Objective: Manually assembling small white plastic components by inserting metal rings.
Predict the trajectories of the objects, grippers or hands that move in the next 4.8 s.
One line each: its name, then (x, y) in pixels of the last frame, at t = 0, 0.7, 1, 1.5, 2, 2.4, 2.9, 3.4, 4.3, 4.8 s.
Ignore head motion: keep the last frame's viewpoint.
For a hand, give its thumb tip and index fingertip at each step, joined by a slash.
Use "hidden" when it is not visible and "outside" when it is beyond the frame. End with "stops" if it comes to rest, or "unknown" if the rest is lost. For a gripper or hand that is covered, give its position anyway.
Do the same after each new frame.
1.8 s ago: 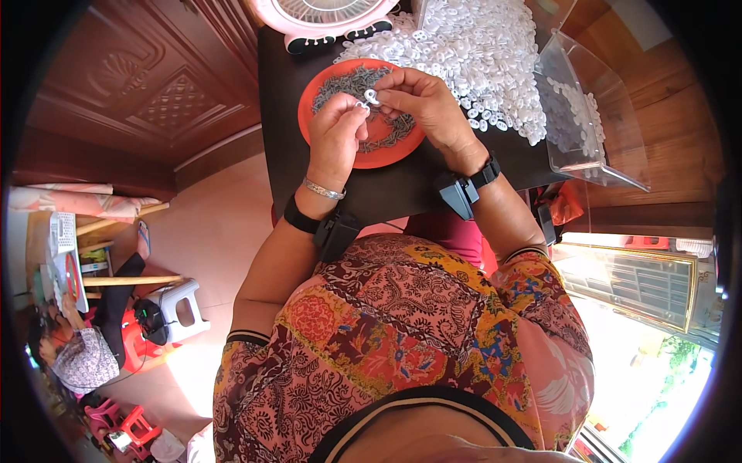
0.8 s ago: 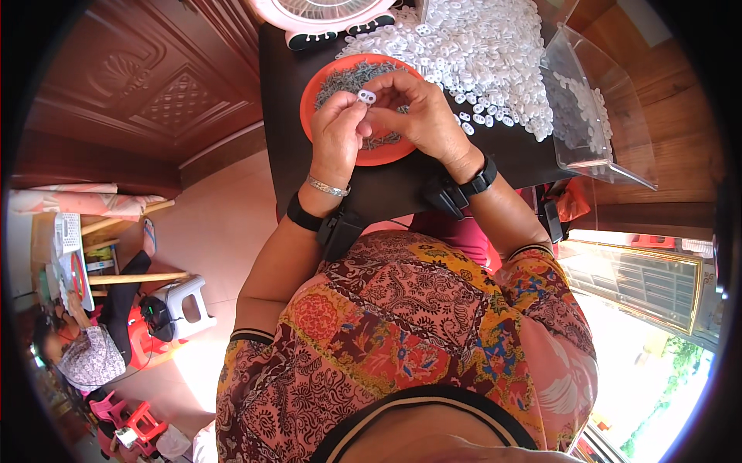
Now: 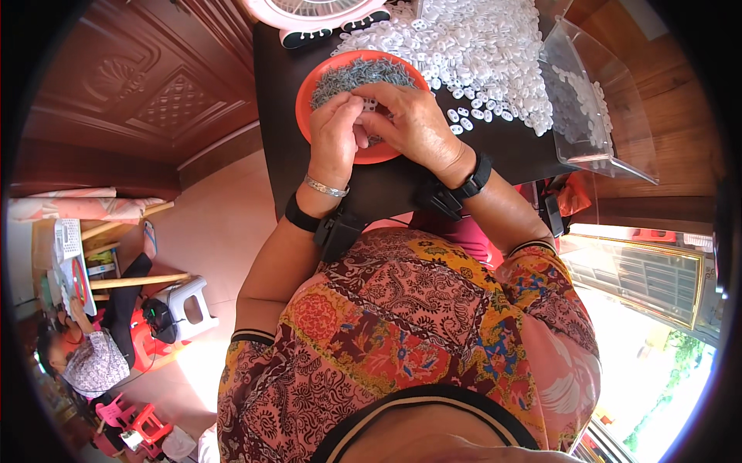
white oval plastic piece: hidden hidden hidden (470, 105) (402, 92) (350, 92) (335, 91) (336, 91) (365, 100) (366, 103)
left hand: (354, 98)/(372, 104) (352, 99)/(370, 108) (353, 98)/(370, 107) (352, 98)/(368, 108) (366, 98)/(380, 107) (346, 93)/(359, 100) (330, 92)/(340, 97) (331, 93)/(340, 99) (362, 101)/(369, 111) (364, 104)/(368, 116)
right hand: (364, 117)/(360, 95) (398, 90)/(399, 70) (598, 38)/(609, 32) (467, 107)/(468, 104) (413, 93)/(410, 86) (366, 94)/(360, 84) (379, 123)/(382, 121) (369, 122)/(372, 113) (373, 88)/(365, 93) (374, 96)/(371, 102)

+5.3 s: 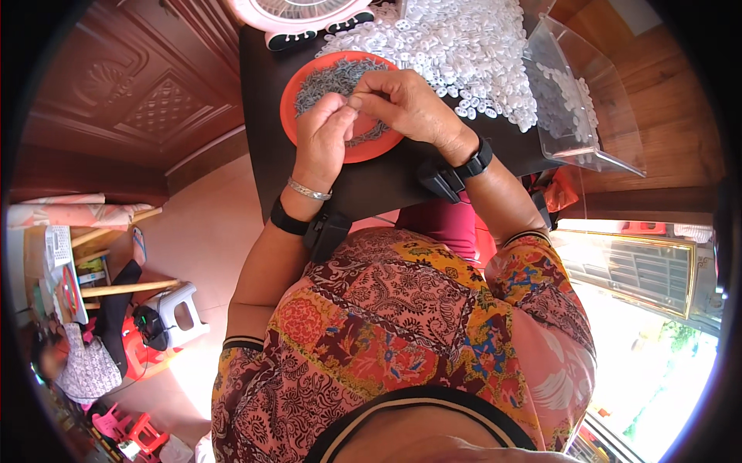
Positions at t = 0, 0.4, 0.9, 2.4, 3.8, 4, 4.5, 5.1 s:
white oval plastic piece: hidden hidden hidden (346, 94) (348, 98) (345, 96) (350, 99) (354, 107)
right hand: (360, 101)/(363, 103) (449, 81)/(446, 72) (438, 87)/(440, 84) (359, 90)/(355, 90) (354, 108)/(347, 95) (349, 116)/(347, 92) (347, 119)/(342, 91) (349, 115)/(346, 100)

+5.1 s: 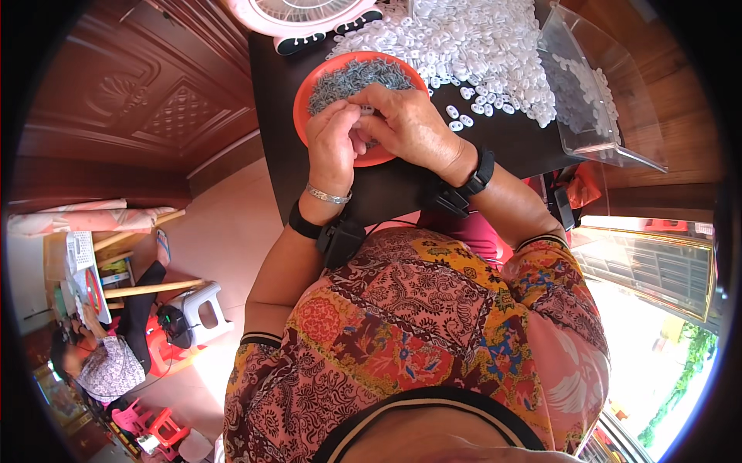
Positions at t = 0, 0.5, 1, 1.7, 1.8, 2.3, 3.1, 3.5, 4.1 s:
white oval plastic piece: hidden hidden hidden hidden (452, 83) (378, 112) (353, 116) (333, 143) (344, 136)
right hand: (362, 118)/(359, 103) (476, 43)/(481, 26) (498, 66)/(497, 61) (464, 85)/(464, 83) (458, 86)/(459, 82) (386, 108)/(376, 103) (384, 107)/(388, 103) (376, 105)/(379, 101) (374, 99)/(368, 94)

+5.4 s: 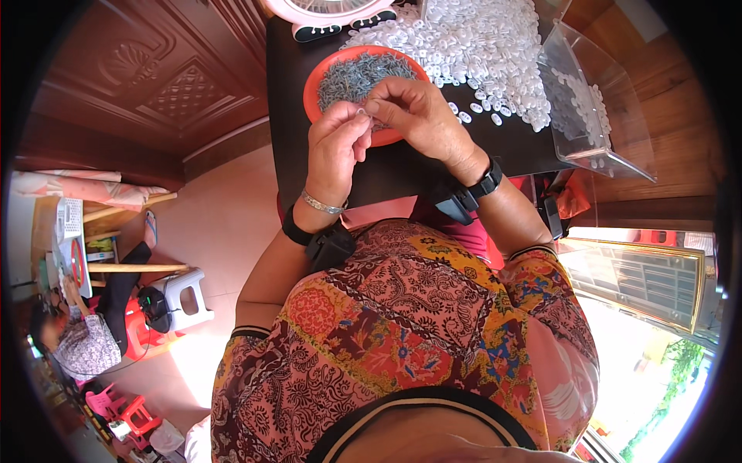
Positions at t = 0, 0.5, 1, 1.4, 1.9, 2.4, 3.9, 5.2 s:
white oval plastic piece: (362, 112) (359, 110) (360, 114) (368, 115) (386, 118) (380, 119) hidden (369, 121)
white oval plastic piece: hidden hidden hidden (439, 82) (402, 106) (393, 111) (392, 119) (371, 115)
small metal wire clip: (364, 109) (363, 105) (365, 109) (373, 111) (392, 114) (386, 116) hidden hidden
left hand: (362, 114)/(369, 124) (356, 112)/(364, 123) (358, 116)/(364, 129) (363, 115)/(371, 128) (381, 117)/(388, 132) (376, 119)/(382, 133) unknown
right hand: (371, 107)/(370, 112) (417, 85)/(416, 84) (446, 98)/(451, 95) (452, 90)/(449, 87) (410, 98)/(399, 93) (400, 107)/(388, 102) (398, 116)/(385, 111) (372, 135)/(367, 106)

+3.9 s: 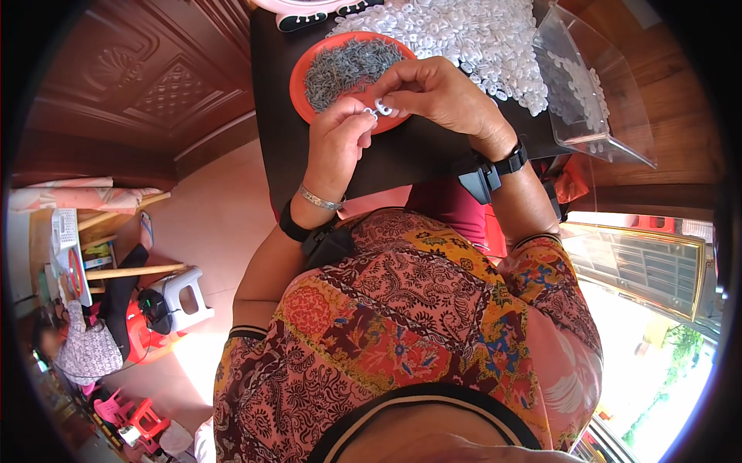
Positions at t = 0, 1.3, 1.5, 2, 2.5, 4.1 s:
white oval plastic piece: (384, 106) (361, 103) (364, 106) (365, 114) hidden hidden
right hand: (389, 103)/(376, 99) (363, 124)/(356, 95) (360, 124)/(358, 96) (358, 127)/(355, 107) (417, 77)/(419, 58) (451, 60)/(451, 60)

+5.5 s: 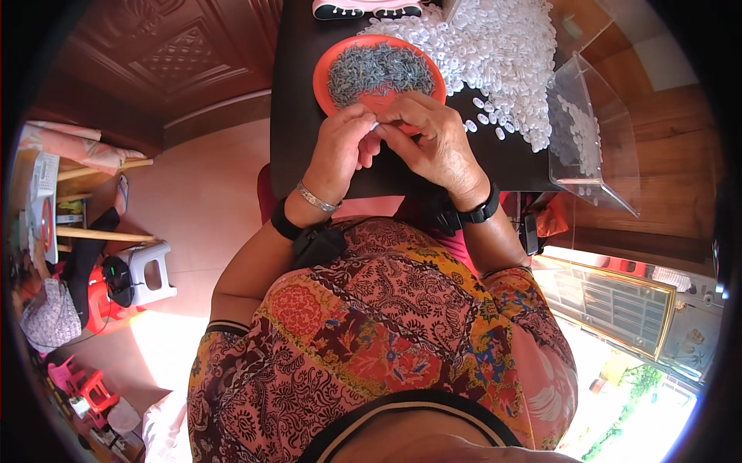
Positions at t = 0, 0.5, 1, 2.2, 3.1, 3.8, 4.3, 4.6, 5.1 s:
left hand: (368, 115)/(378, 134) (363, 126)/(368, 144) (350, 123)/(355, 142) (350, 118)/(358, 135) (363, 115)/(375, 131) (365, 118)/(374, 135) (372, 116)/(379, 132) (363, 116)/(375, 130) (371, 120)/(381, 135)
right hand: (383, 130)/(388, 119) (396, 114)/(388, 106) (393, 92)/(390, 90) (382, 99)/(384, 91) (382, 107)/(378, 111) (377, 111)/(376, 115) (387, 113)/(386, 113) (469, 121)/(467, 113) (461, 122)/(462, 120)

